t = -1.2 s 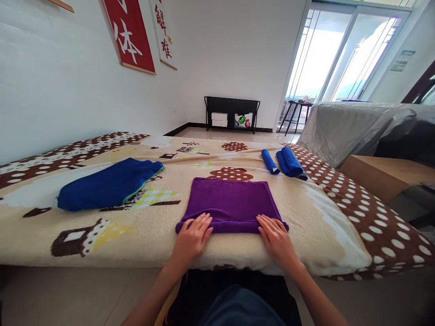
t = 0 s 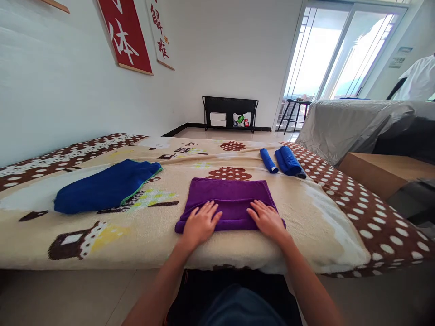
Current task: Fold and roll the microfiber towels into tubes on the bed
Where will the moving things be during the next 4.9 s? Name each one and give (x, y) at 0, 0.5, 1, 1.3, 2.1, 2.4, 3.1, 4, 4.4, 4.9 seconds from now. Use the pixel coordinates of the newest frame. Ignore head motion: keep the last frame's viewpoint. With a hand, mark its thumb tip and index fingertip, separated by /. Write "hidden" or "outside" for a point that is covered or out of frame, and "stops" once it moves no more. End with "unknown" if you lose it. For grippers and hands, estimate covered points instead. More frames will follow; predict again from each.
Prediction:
left hand: (221, 216)/(220, 207) (176, 237)/(190, 226) (175, 232)/(185, 220) (179, 228)/(188, 215) (212, 221)/(216, 211) (207, 215)/(210, 209) (196, 187)/(194, 183) (194, 179)/(190, 177) (189, 182)/(189, 179) (208, 192)/(209, 184)
right hand: (249, 213)/(249, 205) (279, 235)/(271, 224) (284, 230)/(280, 224) (281, 222)/(278, 220) (245, 220)/(239, 212) (255, 208)/(255, 202) (260, 189)/(262, 187) (264, 185)/(263, 184) (265, 185)/(265, 185) (233, 201)/(233, 189)

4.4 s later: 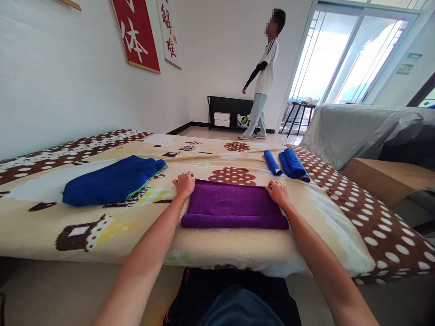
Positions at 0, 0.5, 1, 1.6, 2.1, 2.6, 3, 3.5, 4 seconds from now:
left hand: (193, 180)/(193, 177) (212, 191)/(212, 183) (210, 210)/(216, 198) (195, 222)/(203, 215) (191, 216)/(195, 216) (224, 213)/(223, 205) (229, 216)/(233, 210) (207, 198)/(208, 189) (195, 221)/(204, 209)
right hand: (268, 187)/(269, 187) (236, 201)/(237, 189) (267, 209)/(262, 199) (274, 225)/(267, 211) (274, 218)/(270, 216) (249, 213)/(248, 205) (246, 215)/(241, 208) (265, 199)/(262, 192) (278, 225)/(270, 211)

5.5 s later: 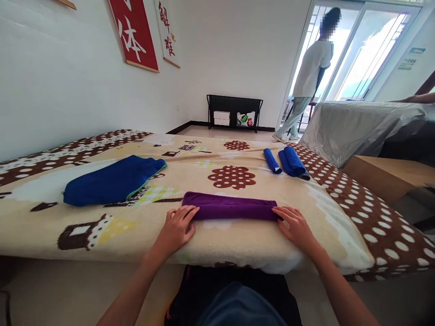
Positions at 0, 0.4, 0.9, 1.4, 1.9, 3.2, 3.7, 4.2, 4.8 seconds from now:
purple microfiber towel: (232, 207) (234, 204) (231, 207) (230, 205) (237, 194) (264, 169) (272, 139) (258, 153) (258, 153)
left hand: (191, 222)/(200, 210) (195, 208)/(201, 201) (226, 218)/(232, 202) (205, 213)/(206, 199) (202, 210)/(203, 199) (253, 233)/(253, 221) (247, 229)/(247, 206) (218, 206)/(221, 200) (137, 183)/(134, 188)
right hand: (280, 220)/(271, 210) (276, 208)/(268, 200) (245, 214)/(239, 199) (261, 213)/(256, 198) (272, 194)/(268, 187) (271, 125)/(273, 114) (277, 109)/(285, 104) (268, 164)/(265, 161) (278, 175)/(275, 166)

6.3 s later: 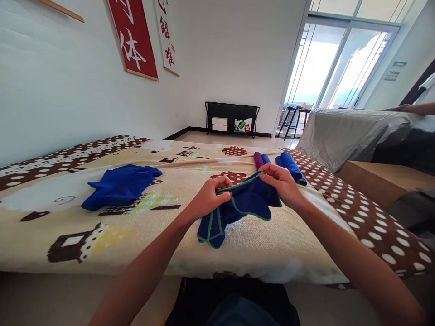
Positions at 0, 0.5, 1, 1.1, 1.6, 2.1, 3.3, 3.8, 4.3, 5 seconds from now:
blue towel with green trim: (239, 202) (245, 198) (251, 187) (251, 187) (244, 190) (241, 180) (248, 198) (246, 200) (239, 227) (241, 227)
left hand: (232, 194)/(231, 193) (211, 177)/(211, 175) (207, 173)/(209, 175) (207, 173)/(208, 175) (163, 166)/(163, 168) (132, 151)/(128, 158) (191, 206)/(184, 205) (167, 193)/(163, 191) (182, 201)/(175, 199) (195, 179)/(190, 177)
right hand: (259, 175)/(258, 174) (262, 168)/(264, 168) (281, 150)/(282, 151) (281, 150)/(283, 151) (334, 141)/(335, 146) (365, 143)/(369, 146) unknown

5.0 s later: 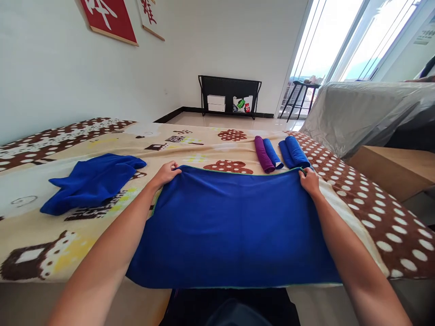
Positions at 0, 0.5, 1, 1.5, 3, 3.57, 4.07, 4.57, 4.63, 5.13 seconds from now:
left hand: (183, 172)/(177, 170) (178, 167)/(173, 164) (173, 166)/(174, 165) (231, 181)/(232, 173) (215, 176)/(213, 170) (214, 178)/(213, 170) (195, 179)/(194, 172) (159, 223)/(160, 206) (145, 232)/(146, 214) (137, 259)/(126, 254)
right hand: (299, 172)/(299, 172) (293, 171)/(295, 171) (297, 171)/(300, 173) (248, 179)/(246, 172) (260, 176)/(262, 171) (256, 180)/(257, 175) (289, 185)/(287, 178) (315, 221)/(308, 207) (322, 229)/(314, 215) (344, 262)/(351, 263)

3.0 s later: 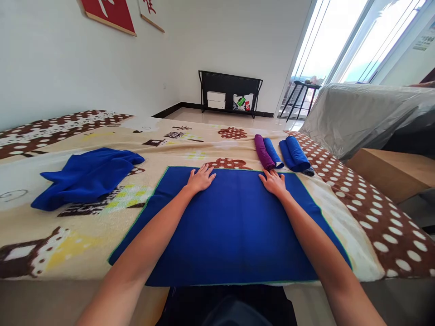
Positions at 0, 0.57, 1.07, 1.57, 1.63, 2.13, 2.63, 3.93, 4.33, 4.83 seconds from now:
left hand: (215, 174)/(214, 168) (215, 176)/(213, 168) (195, 177)/(194, 169) (158, 221)/(159, 204) (144, 229)/(145, 211) (136, 257)/(123, 252) (109, 281)/(102, 277) (208, 241)/(208, 221) (138, 261)/(138, 239) (125, 262)/(134, 242)
right hand: (261, 175)/(263, 170) (257, 180)/(258, 174) (289, 185)/(287, 178) (315, 221)/(308, 208) (322, 230)/(314, 215) (343, 262)/(349, 264) (347, 267)/(347, 265) (277, 239)/(277, 223) (328, 261)/(323, 243) (328, 257)/(323, 240)

